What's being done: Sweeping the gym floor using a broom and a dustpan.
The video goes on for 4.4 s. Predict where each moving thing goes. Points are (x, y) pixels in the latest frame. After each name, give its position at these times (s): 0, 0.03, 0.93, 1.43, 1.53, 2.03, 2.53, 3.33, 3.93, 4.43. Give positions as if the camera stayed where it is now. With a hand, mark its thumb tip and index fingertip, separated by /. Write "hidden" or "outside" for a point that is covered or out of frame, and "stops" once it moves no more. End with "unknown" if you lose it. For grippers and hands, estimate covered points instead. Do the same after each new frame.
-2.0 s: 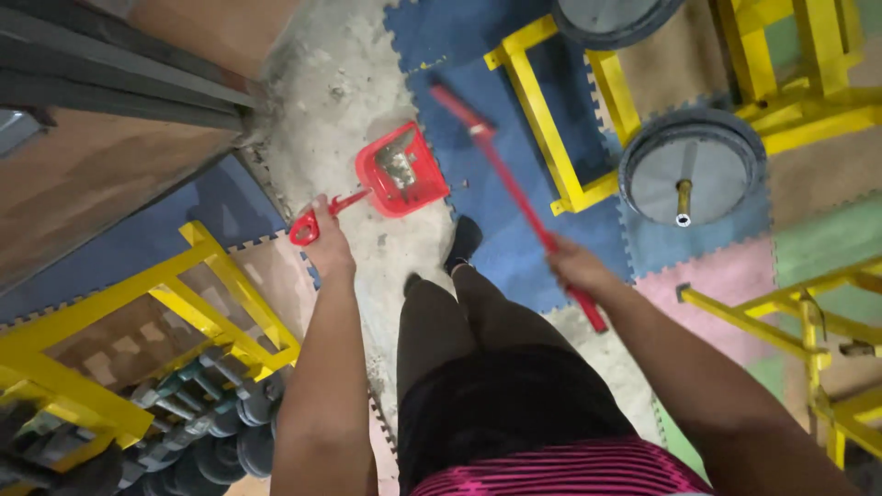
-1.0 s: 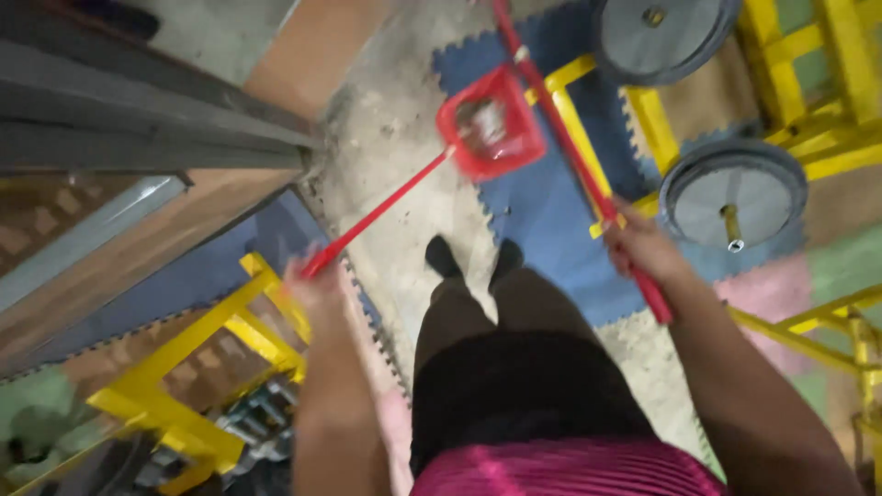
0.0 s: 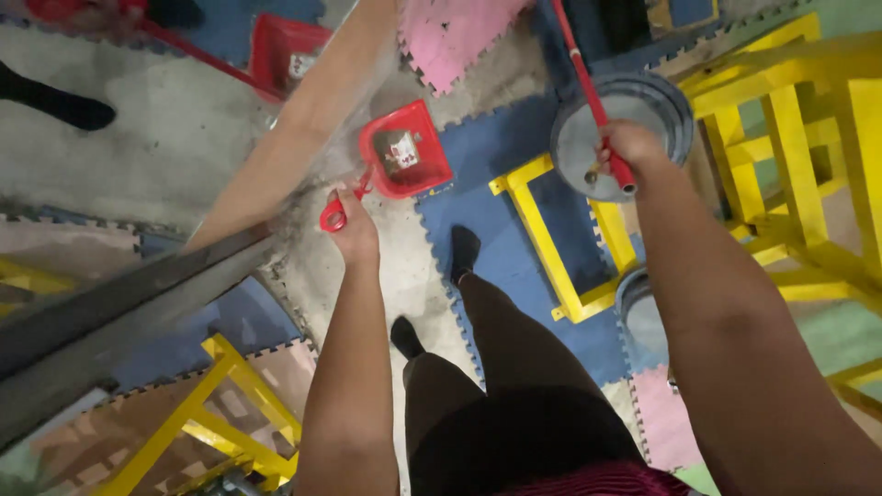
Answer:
red long-handled dustpan: (404, 152) (405, 149) (404, 136) (378, 160) (367, 179) (306, 241) (287, 268) (283, 282) (289, 285) (286, 291)
red broom with black bristles: (584, 76) (588, 74) (567, 114) (484, 179) (486, 164) (401, 227) (443, 171) (418, 183) (456, 195) (414, 255)
left hand: (340, 189)/(351, 188) (343, 184)/(355, 185) (358, 170)/(369, 174) (298, 246)/(303, 237) (286, 282)/(288, 276) (263, 331)/(267, 325) (268, 323)/(270, 320) (279, 316)/(280, 317) (297, 316)/(291, 318) (275, 345)/(274, 342)
right hand: (599, 135)/(597, 138) (601, 127)/(598, 133) (562, 177)/(565, 155) (549, 249)/(541, 212) (544, 220)/(536, 187) (439, 278)/(429, 244) (463, 232)/(461, 216) (444, 234)/(444, 226) (500, 252)/(489, 234) (479, 298)/(467, 271)

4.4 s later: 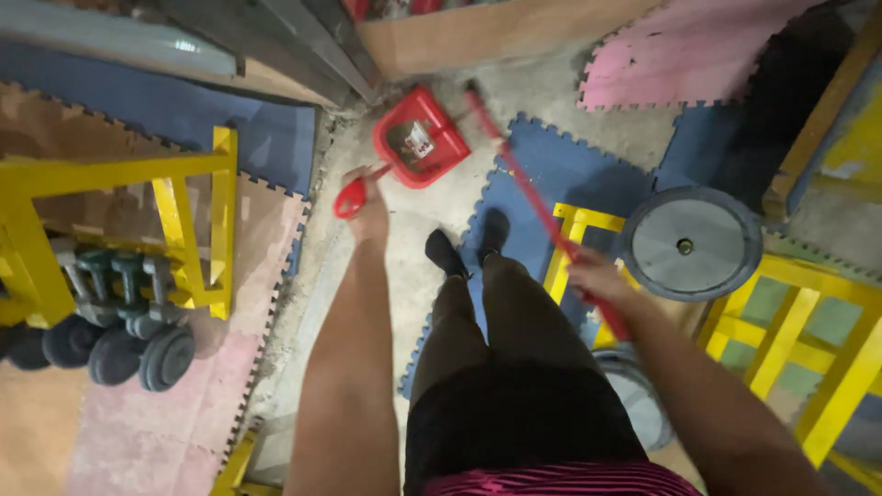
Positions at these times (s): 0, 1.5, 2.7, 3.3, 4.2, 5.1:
red long-handled dustpan: (419, 139) (356, 212) (309, 234) stops
red broom with black bristles: (535, 200) (586, 150) (521, 182) (450, 201) (465, 162) (451, 199)
left hand: (369, 174)/(368, 171) (288, 290)/(290, 281) (326, 275)/(325, 279) (323, 265)/(319, 264) (312, 265)/(305, 267) (321, 265)/(312, 262)
right hand: (565, 271)/(562, 246) (643, 177)/(650, 182) (551, 227)/(575, 237) (522, 269)/(519, 249) (516, 212)/(522, 214) (479, 263)/(480, 256)

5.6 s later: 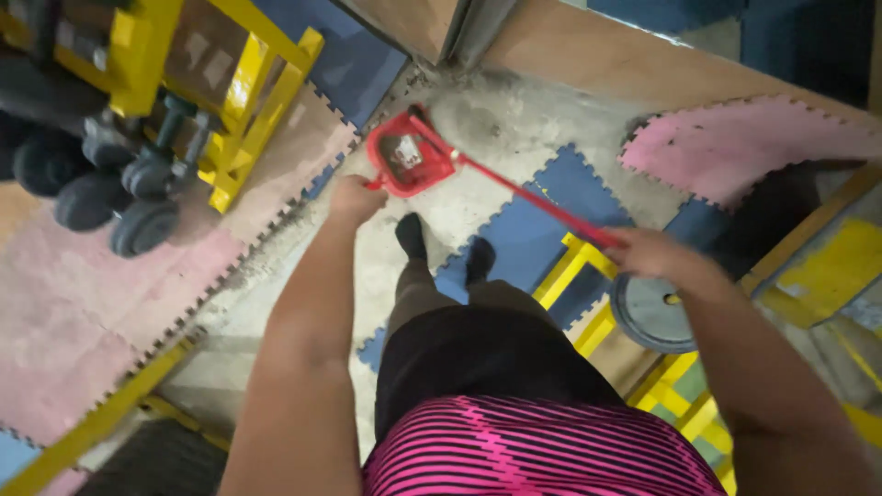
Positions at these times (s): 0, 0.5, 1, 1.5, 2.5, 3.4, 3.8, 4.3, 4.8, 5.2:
red long-handled dustpan: (409, 154) (433, 199) (421, 235) (415, 246) (421, 246) (428, 248) (402, 254) (362, 234) (338, 225) (341, 224)
red broom with black bristles: (513, 186) (649, 161) (481, 270) (569, 193) (581, 219) (511, 259) (476, 218) (405, 117) (409, 187) (407, 174)
left hand: (384, 196)/(376, 198) (406, 265)/(396, 261) (414, 282)/(407, 283) (423, 283)/(411, 277) (421, 280)/(410, 280) (424, 283)/(413, 283) (383, 303)/(380, 303) (361, 272)/(364, 278) (349, 247)/(350, 255) (353, 247)/(348, 252)
right hand: (607, 254)/(603, 234) (712, 213)/(712, 206) (546, 315)/(540, 303) (615, 247)/(618, 241) (599, 284)/(602, 282) (553, 311)/(549, 300) (569, 264)/(561, 235) (473, 160)/(477, 149) (502, 209)/(494, 187) (462, 226)/(466, 220)

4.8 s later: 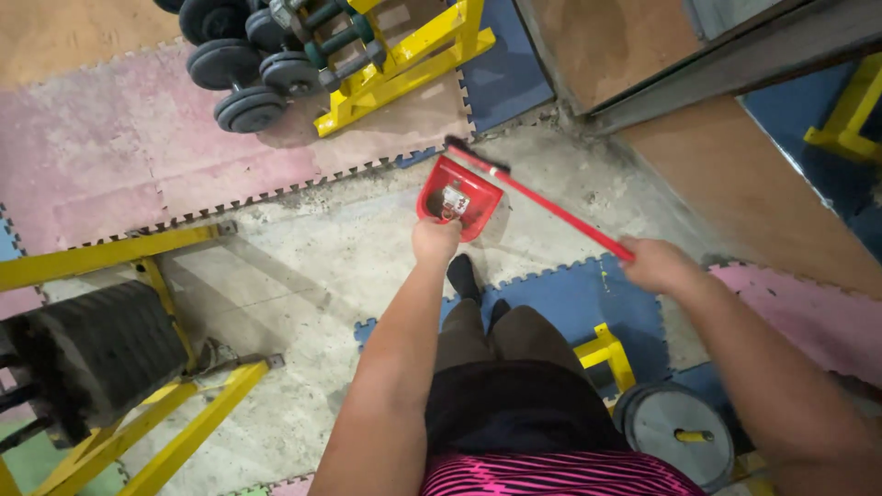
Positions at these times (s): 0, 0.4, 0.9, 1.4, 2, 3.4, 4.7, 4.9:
red long-handled dustpan: (459, 198) (461, 199) (459, 204) (459, 214) (419, 277) (383, 304) (378, 332) (380, 331)
red broom with black bristles: (540, 201) (534, 190) (576, 183) (544, 233) (602, 169) (483, 305) (511, 273) (466, 326)
left hand: (458, 223)/(451, 231) (461, 225)/(450, 228) (461, 229)/(452, 231) (458, 245)/(450, 243) (390, 332)/(386, 327) (398, 332)/(388, 329) (382, 366)/(374, 357) (382, 361)/(376, 354)
right hand: (622, 264)/(619, 241) (559, 262)/(562, 259) (632, 255)/(628, 232) (634, 290)/(626, 264) (662, 203)/(670, 205) (566, 369)/(563, 337) (544, 336)/(550, 321) (535, 386)/(532, 351)

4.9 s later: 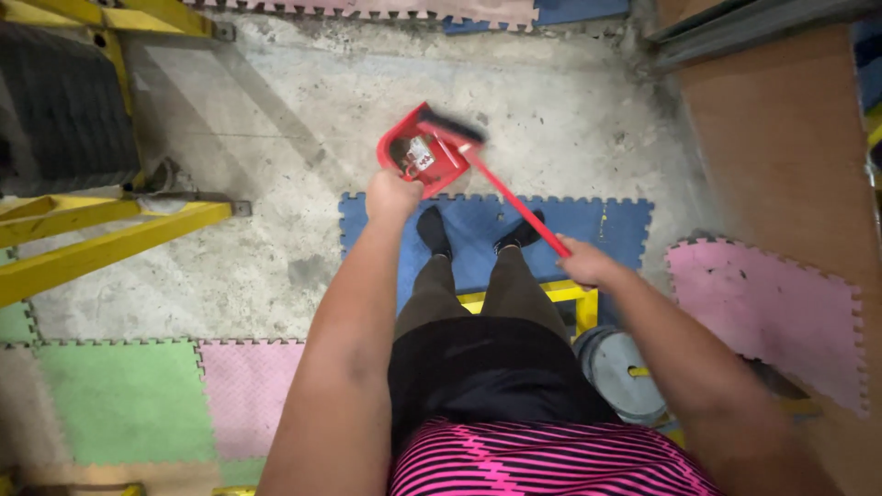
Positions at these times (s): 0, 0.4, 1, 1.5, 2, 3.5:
red long-handled dustpan: (422, 152) (420, 153) (408, 157) (393, 154) (390, 151) (352, 182)
red broom with black bristles: (502, 189) (575, 145) (542, 178) (553, 125) (520, 174) (461, 239)
left hand: (416, 185)/(407, 179) (416, 188)/(405, 179) (373, 198)/(367, 194) (376, 194)/(364, 194) (379, 184)/(370, 178) (343, 221)/(334, 212)
right hand: (559, 261)/(562, 231) (600, 230)/(603, 203) (631, 261)/(623, 228) (571, 197)/(577, 207) (629, 244)/(617, 216) (456, 319)/(460, 320)

